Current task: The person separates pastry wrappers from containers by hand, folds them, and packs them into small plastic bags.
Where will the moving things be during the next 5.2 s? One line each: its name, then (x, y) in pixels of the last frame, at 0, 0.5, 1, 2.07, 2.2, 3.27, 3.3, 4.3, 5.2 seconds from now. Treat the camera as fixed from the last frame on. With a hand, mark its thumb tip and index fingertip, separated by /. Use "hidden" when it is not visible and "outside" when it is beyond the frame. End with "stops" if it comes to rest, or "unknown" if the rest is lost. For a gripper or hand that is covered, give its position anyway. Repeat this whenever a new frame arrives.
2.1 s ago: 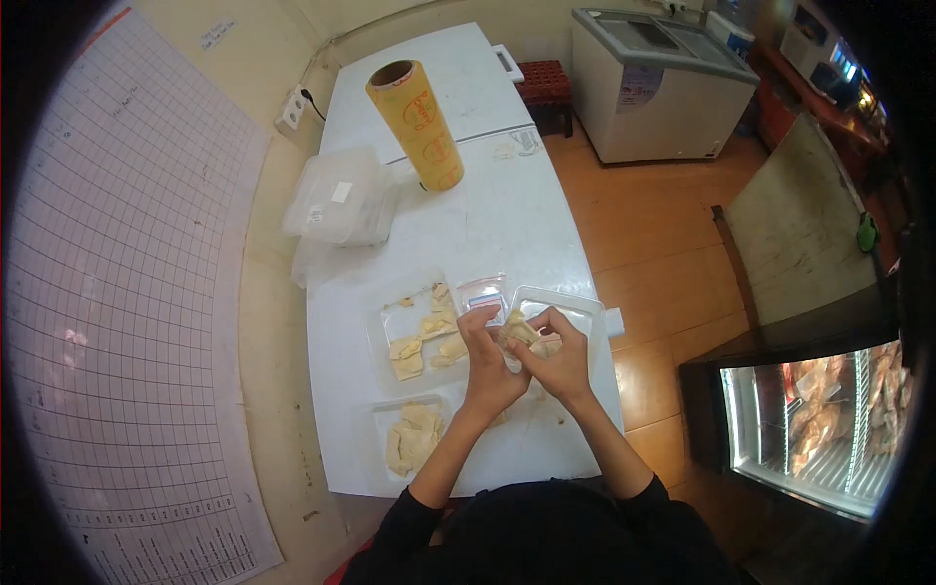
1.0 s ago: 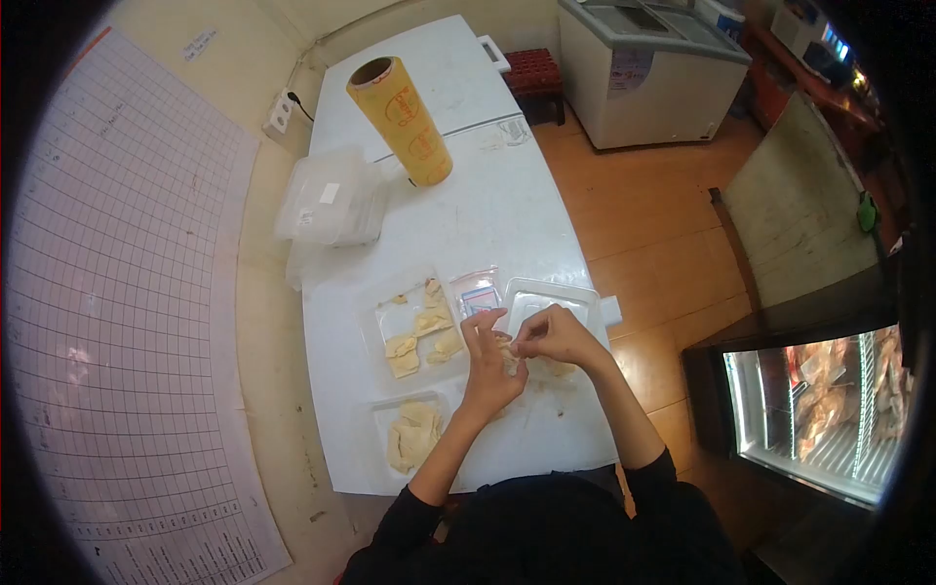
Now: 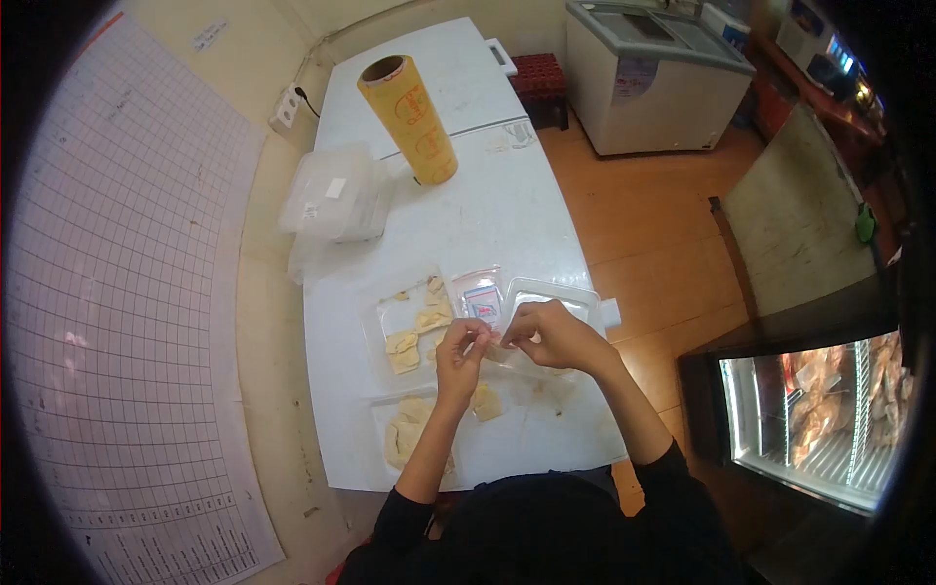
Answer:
small plastic bag of folded pastry: (502, 351) (492, 352) (520, 335) (537, 305) stops
small plastic bag of folded pastry: (555, 359) (555, 359) (555, 359) (555, 359) (555, 359) (602, 323) (602, 320) (586, 313) (557, 317)
left hand: (489, 334)/(487, 334) (462, 323)/(470, 325) (511, 354)/(514, 339) (515, 357)/(517, 346) (527, 356)/(526, 341) (545, 339)/(538, 349) (543, 340)/(536, 350) (548, 348)/(562, 340) (544, 351)/(537, 333)
right hand: (522, 343)/(511, 343) (496, 335)/(500, 326) (534, 312)/(535, 307) (566, 310)/(568, 306) (565, 323)/(575, 301) (612, 316)/(622, 322) (616, 314)/(626, 321) (601, 305)/(602, 309) (570, 311)/(598, 296)

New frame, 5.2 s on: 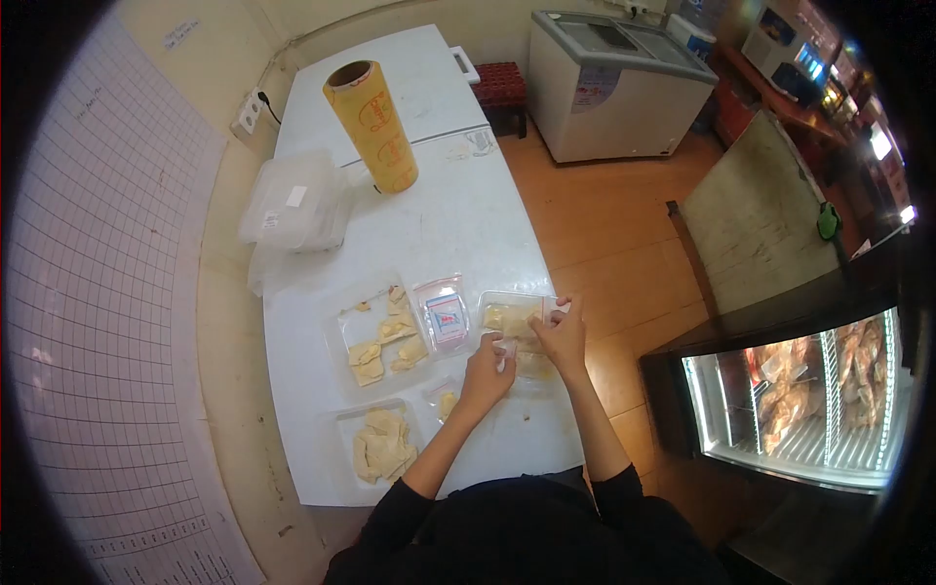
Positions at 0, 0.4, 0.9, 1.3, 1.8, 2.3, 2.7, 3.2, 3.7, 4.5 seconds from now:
small plastic bag of folded pastry: (521, 323) (506, 344) (497, 354) stops
left hand: (509, 357)/(502, 339) (458, 397)/(463, 387) (344, 483)/(339, 472) (353, 502)/(340, 490) (350, 498)/(339, 490) (326, 487)/(320, 478) (364, 479)/(347, 473) (369, 483)/(344, 468) (369, 477)/(348, 465) (362, 462)/(349, 460)
right hand: (534, 317)/(561, 302) (526, 342)/(535, 333) (408, 421)/(406, 415) (362, 460)/(352, 444) (363, 456)/(348, 443) (365, 453)/(348, 446) (359, 451)/(350, 445) (358, 451)/(352, 442) (361, 451)/(348, 440) (365, 443)/(347, 440)

